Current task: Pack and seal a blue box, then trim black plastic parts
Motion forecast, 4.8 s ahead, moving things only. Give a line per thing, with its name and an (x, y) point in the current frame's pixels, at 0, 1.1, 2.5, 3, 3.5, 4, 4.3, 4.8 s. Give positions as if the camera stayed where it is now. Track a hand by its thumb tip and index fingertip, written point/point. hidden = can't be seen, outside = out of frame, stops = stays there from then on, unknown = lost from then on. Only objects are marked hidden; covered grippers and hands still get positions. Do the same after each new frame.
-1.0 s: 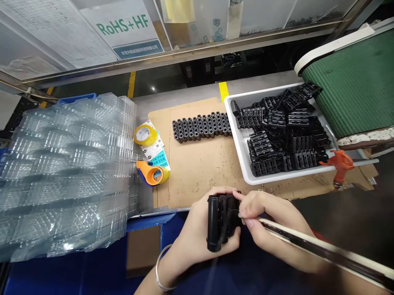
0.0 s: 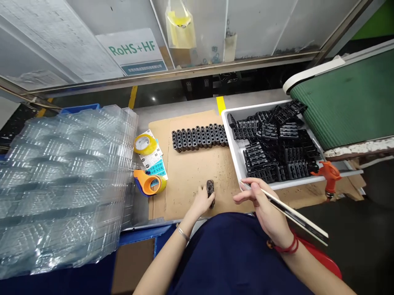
cream utility knife: (288, 212) (267, 168) (316, 210) (292, 203) (294, 206) (291, 204) (308, 213) (303, 207)
black slotted plastic part: (211, 193) hidden hidden hidden hidden (230, 153) stops
black slotted plastic part: hidden hidden (219, 207) (231, 236) (232, 239) stops
right hand: (253, 182)/(242, 182) (262, 159)/(269, 165) (304, 194)/(276, 189) (255, 205)/(255, 209) (261, 214)/(262, 224) (264, 213)/(263, 219) stops

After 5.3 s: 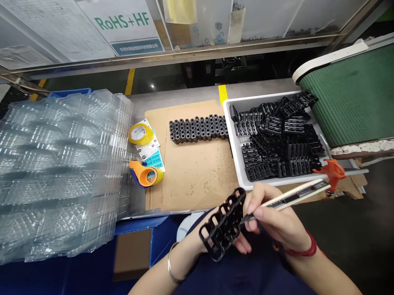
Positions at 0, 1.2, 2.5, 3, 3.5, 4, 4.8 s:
cream utility knife: (288, 199) (307, 255) (305, 204) (266, 173) (276, 246) (302, 259) (342, 255)
black slotted plastic part: (223, 225) (217, 229) (221, 151) (228, 147) stops
black slotted plastic part: hidden hidden hidden hidden (233, 217) (234, 241) (234, 247)
left hand: (240, 211)/(244, 197) (231, 236)/(232, 198) (224, 151)/(220, 148) (218, 154)/(215, 153) (250, 246)/(250, 185) (258, 273)/(251, 212) (241, 246)/(244, 212)
right hand: (254, 209)/(255, 213) (241, 228)/(244, 236) (289, 174)/(276, 173) (264, 169)/(269, 168) (246, 222)/(258, 230) (248, 225)/(271, 226) (270, 223)/(268, 222)

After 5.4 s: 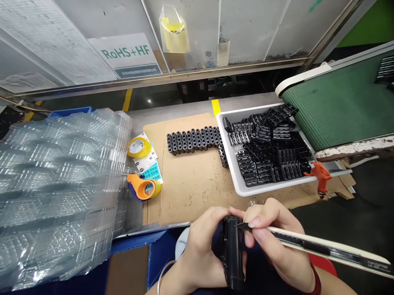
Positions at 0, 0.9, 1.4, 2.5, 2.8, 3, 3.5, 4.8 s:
cream utility knife: (317, 247) (300, 227) (292, 229) (293, 233) (293, 236) (294, 233) (299, 201) (266, 204)
black slotted plastic part: (233, 252) (223, 247) (207, 219) (215, 226) (217, 227) (216, 227) (189, 214) (216, 224)
left hand: (245, 254)/(240, 216) (247, 258)/(229, 210) (186, 227)/(213, 198) (204, 223)/(221, 208) (207, 224)/(225, 213) (207, 222)/(224, 209) (167, 222)/(201, 184) (200, 203)/(249, 225)
right hand: (253, 227)/(257, 232) (265, 222)/(265, 226) (252, 212)/(254, 215) (245, 211)/(250, 216) (246, 216)/(250, 220) (250, 214)/(254, 218) (275, 192)/(270, 194) (237, 206)/(246, 225)

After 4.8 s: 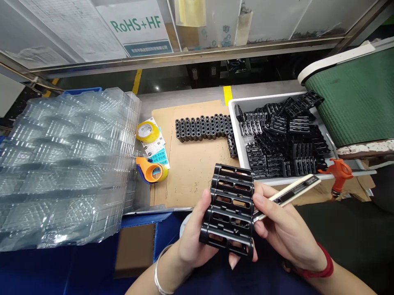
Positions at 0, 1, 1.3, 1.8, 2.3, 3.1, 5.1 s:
cream utility knife: (288, 194) (276, 241) (273, 243) (296, 241) (298, 242) (299, 243) (277, 140)
black slotted plastic part: (229, 210) (202, 193) (205, 195) (210, 189) (210, 190) (209, 191) (225, 145)
left hand: (214, 187)/(266, 214) (194, 210)/(235, 201) (204, 217)/(234, 196) (197, 195)/(235, 211) (200, 194)/(235, 211) (198, 197)/(237, 202) unknown
right hand: (254, 193)/(261, 214) (245, 223)/(239, 219) (245, 225)/(238, 221) (248, 213)/(242, 213) (247, 211)/(242, 213) (248, 212)/(242, 215) (277, 121)/(276, 125)

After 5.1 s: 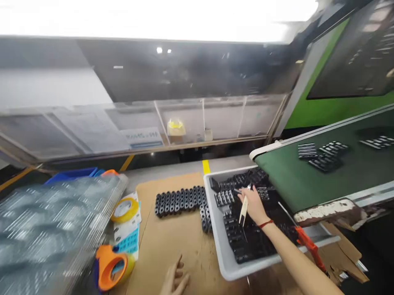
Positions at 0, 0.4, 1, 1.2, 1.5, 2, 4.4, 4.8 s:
cream utility knife: (244, 210) outside (266, 272) (278, 265) (262, 256) outside outside outside
black slotted plastic part: hidden (197, 294) (224, 266) (237, 264) (226, 267) outside outside outside
right hand: (240, 192)/(240, 195) (200, 293)/(214, 289) (235, 250)/(248, 259) (245, 245)/(257, 252) (233, 244)/(244, 249) outside outside outside

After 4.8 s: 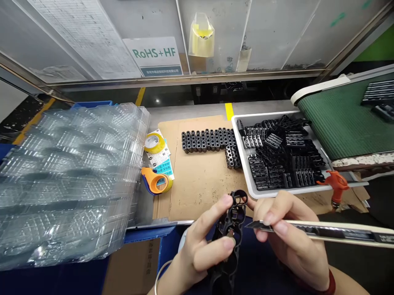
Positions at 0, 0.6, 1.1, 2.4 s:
cream utility knife: (323, 232) (325, 229) (314, 269) (312, 202)
black slotted plastic part: (229, 242) (223, 237) (216, 236) (207, 176)
left hand: (226, 244)/(225, 202) (232, 237)/(224, 213) (237, 248)/(227, 208) (212, 179)/(208, 173)
right hand: (273, 220)/(269, 226) (279, 216)/(275, 222) (247, 237)/(244, 244) (274, 177)/(259, 172)

